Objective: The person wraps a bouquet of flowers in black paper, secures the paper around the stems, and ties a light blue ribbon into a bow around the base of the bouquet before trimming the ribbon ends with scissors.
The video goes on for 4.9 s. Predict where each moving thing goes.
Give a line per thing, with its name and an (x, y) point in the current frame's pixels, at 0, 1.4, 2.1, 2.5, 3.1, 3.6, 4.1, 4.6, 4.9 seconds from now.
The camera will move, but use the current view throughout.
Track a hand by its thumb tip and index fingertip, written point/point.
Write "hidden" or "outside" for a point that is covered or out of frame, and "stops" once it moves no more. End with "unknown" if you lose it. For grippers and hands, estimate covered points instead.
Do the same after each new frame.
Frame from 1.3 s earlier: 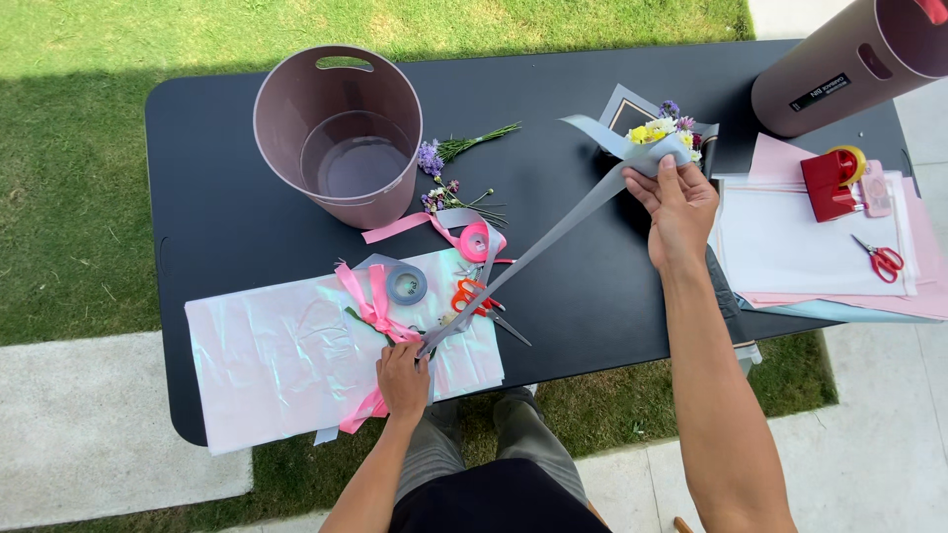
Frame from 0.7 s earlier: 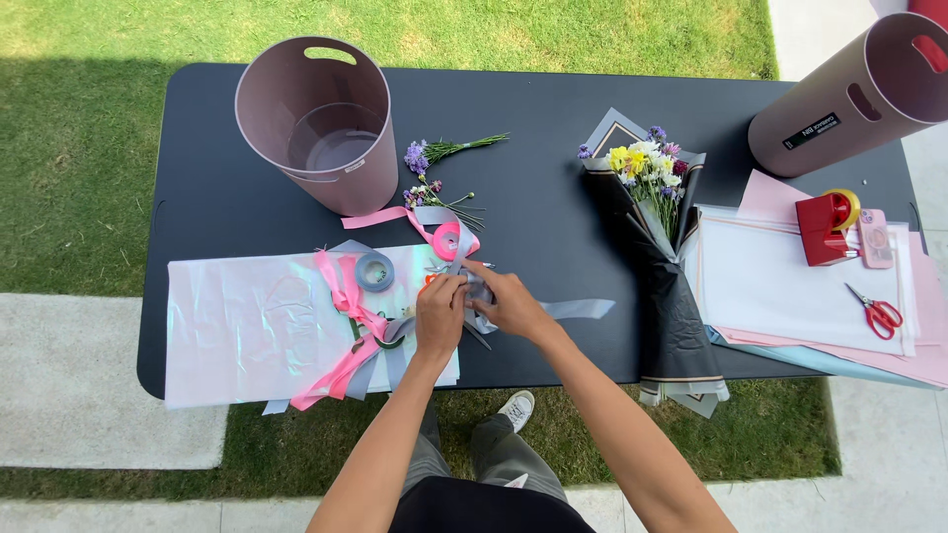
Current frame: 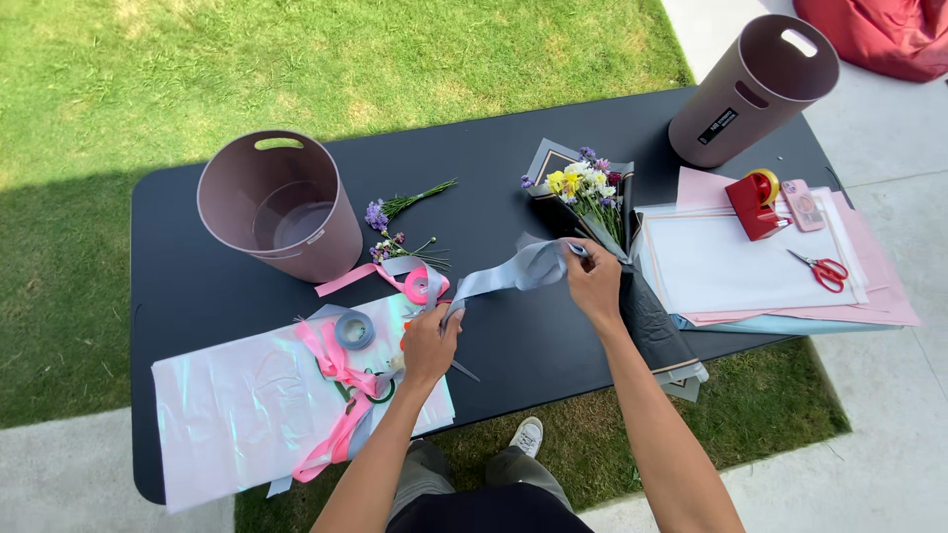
light blue satin ribbon: (511, 272) (523, 295) (498, 315) (505, 318) (600, 284) (707, 247) (781, 235) (774, 267) (778, 267)
left hand: (459, 308)/(460, 325) (569, 309)/(549, 290) (572, 297)/(572, 297) (598, 291)/(594, 291) (607, 293)/(602, 301) (606, 235)/(594, 254) (679, 114)/(661, 136) (679, 76)/(667, 56) (747, 2)/outside
right hand: (567, 249)/(560, 243) (603, 271)/(588, 271) (617, 293)/(629, 284) (618, 282)/(619, 297) (742, 208)/(738, 211) (883, 135)/(879, 138) (931, 36)/(929, 37) outside outside

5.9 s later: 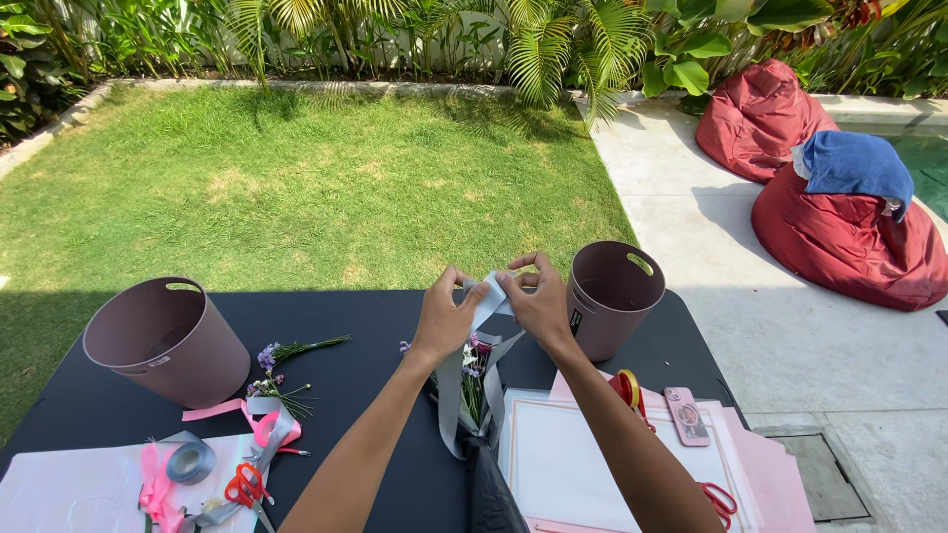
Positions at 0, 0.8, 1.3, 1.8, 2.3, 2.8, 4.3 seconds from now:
light blue satin ribbon: (474, 348) (474, 357) (469, 348) (476, 445) stops
left hand: (485, 282)/(472, 296) (465, 282)/(460, 296) (365, 339)/(359, 348) (356, 466)/(350, 464) (432, 460)/(436, 460) (414, 472)/(421, 444) (466, 448)/(463, 445)
right hand: (500, 275)/(507, 269) (482, 315)/(485, 325) (590, 351)/(586, 356) (596, 446)/(603, 450) (504, 438)/(506, 436) (557, 452)/(549, 432) (499, 450)/(493, 440)

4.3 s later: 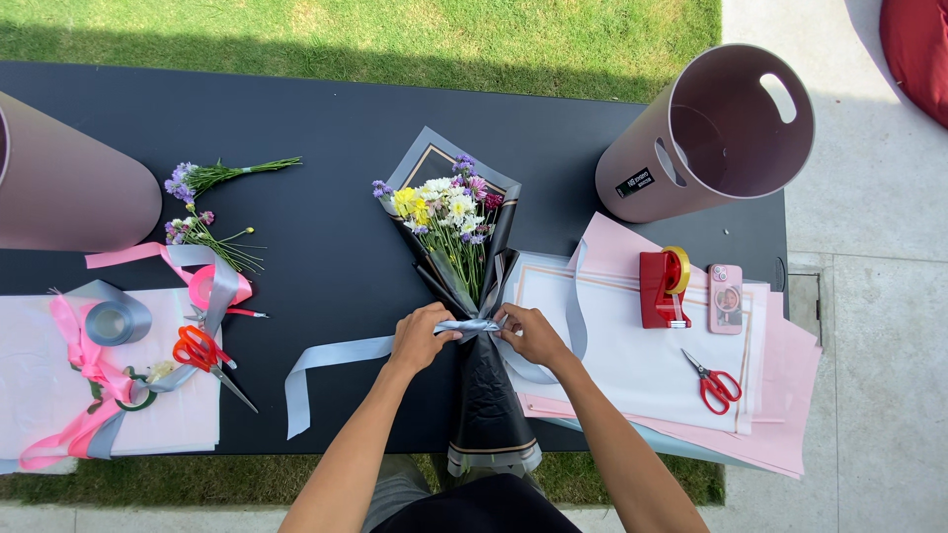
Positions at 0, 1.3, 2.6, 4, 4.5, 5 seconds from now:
left hand: (459, 335)/(456, 330) (457, 317)/(452, 321) (424, 319)/(422, 346) (454, 294)/(459, 291) (448, 289)/(460, 301) (419, 292)/(430, 298)
right hand: (499, 334)/(492, 322) (494, 338)/(486, 342) (509, 332)/(508, 344) (511, 287)/(513, 281) (523, 285)/(519, 290) (540, 302)/(538, 305)

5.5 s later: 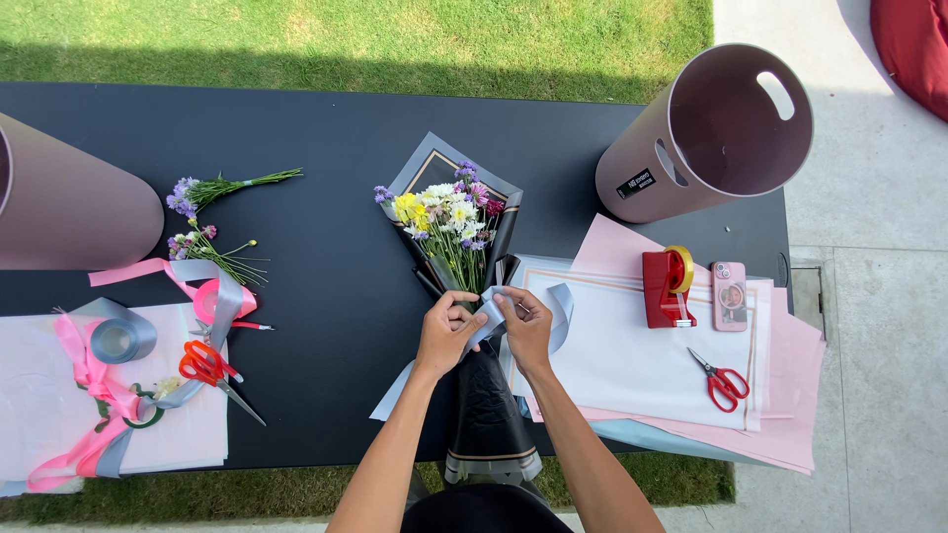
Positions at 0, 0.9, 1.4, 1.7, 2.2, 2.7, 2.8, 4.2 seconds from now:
light blue satin ribbon: (486, 318) (480, 321) (483, 329) (484, 326) (476, 328) (479, 334) (480, 334) (462, 349)
left hand: (487, 315)/(480, 302) (479, 309)/(467, 320) (471, 308)/(461, 321) (469, 310)/(462, 320) (439, 295)/(439, 303) (429, 291)/(428, 298) (425, 293)/(427, 300) outside
right hand: (497, 296)/(500, 288) (494, 301)/(497, 304) (489, 341)/(488, 336) (483, 332)/(487, 337) (521, 367)/(523, 377) (533, 376)/(537, 382) (531, 380)/(536, 385) (196, 441)/(198, 421)

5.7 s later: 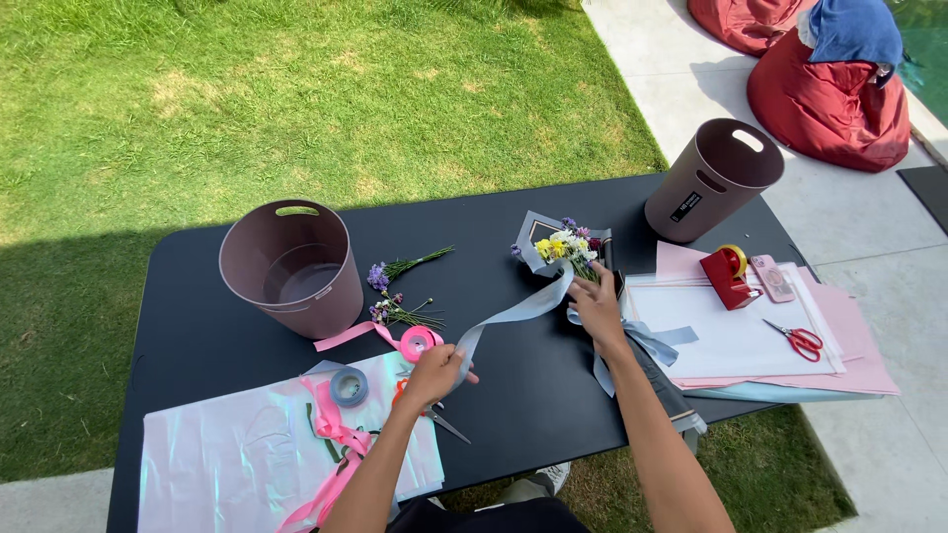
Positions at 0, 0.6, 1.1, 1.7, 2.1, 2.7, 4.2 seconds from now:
light blue satin ribbon: (511, 312) (519, 314) (523, 324) (492, 366) (501, 383) (495, 423) (497, 435)
left hand: (462, 352)/(467, 372) (500, 285)/(516, 285) (526, 321)/(528, 324) (579, 393)/(561, 361) (592, 400)/(584, 383) (602, 362)/(595, 364) (606, 350)/(600, 354)
right hand: (572, 286)/(591, 266) (582, 352)/(584, 365) (596, 369)/(593, 361) (554, 401)/(553, 389) (604, 392)/(610, 396) (614, 326)/(619, 319) (635, 315)/(641, 302)

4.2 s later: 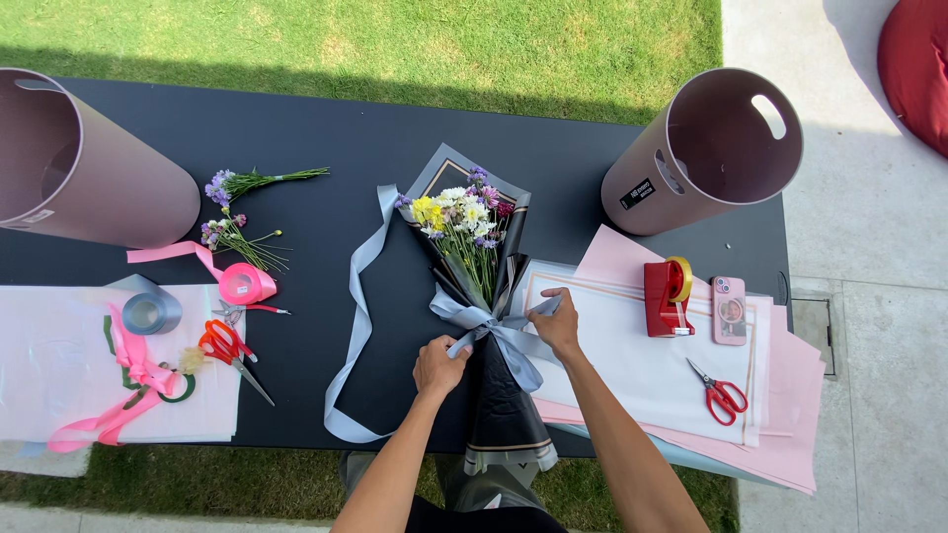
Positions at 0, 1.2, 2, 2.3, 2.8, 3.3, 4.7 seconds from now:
light blue satin ribbon: (341, 392) (506, 371) (440, 354) (448, 347) (475, 336) (526, 361) (532, 296)
left hand: (465, 348)/(461, 350) (370, 325)/(359, 293) (418, 370)/(401, 365) (446, 351)/(420, 351) (377, 290)/(372, 278) (404, 197)/(375, 162) (533, 177)/(500, 190)
right hand: (528, 313)/(545, 297) (668, 223)/(673, 217) (615, 255)/(621, 255) (608, 259)/(612, 261) (620, 237)/(623, 236) (620, 187)/(620, 175) (529, 223)/(542, 206)

